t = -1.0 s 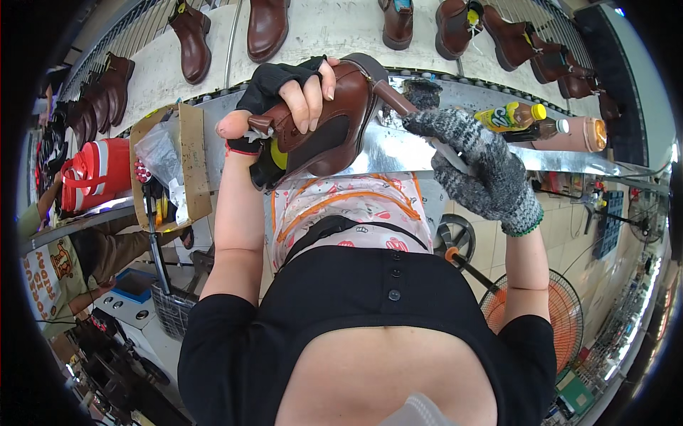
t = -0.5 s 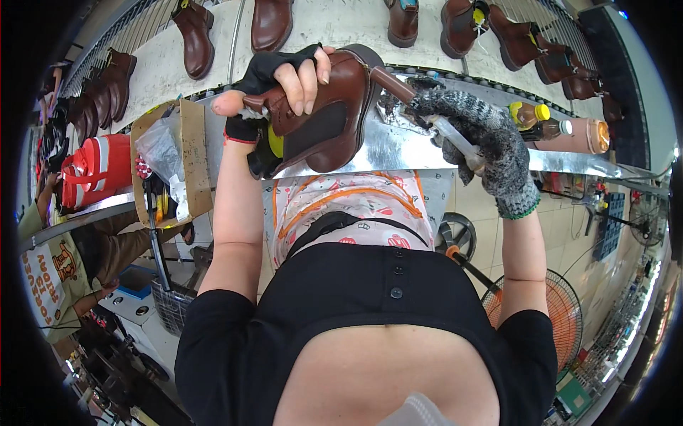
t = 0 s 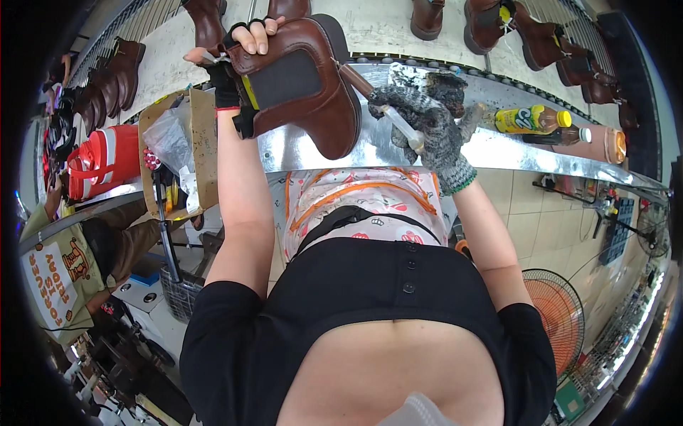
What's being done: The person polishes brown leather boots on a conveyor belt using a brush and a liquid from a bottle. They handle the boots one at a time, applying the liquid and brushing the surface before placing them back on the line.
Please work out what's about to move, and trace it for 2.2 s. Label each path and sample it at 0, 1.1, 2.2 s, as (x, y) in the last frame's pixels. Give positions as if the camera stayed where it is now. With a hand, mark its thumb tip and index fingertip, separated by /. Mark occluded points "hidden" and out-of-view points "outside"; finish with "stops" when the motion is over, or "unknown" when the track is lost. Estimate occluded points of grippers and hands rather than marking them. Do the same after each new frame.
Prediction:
syringe-like applicator brush with brown liquid: (381, 106) (390, 133) (409, 114)
left hand: (182, 61)/(248, 55) (187, 43)/(234, 36) (250, 77)/(225, 77)
right hand: (396, 113)/(380, 99) (435, 114)/(389, 123) (432, 115)/(418, 115)

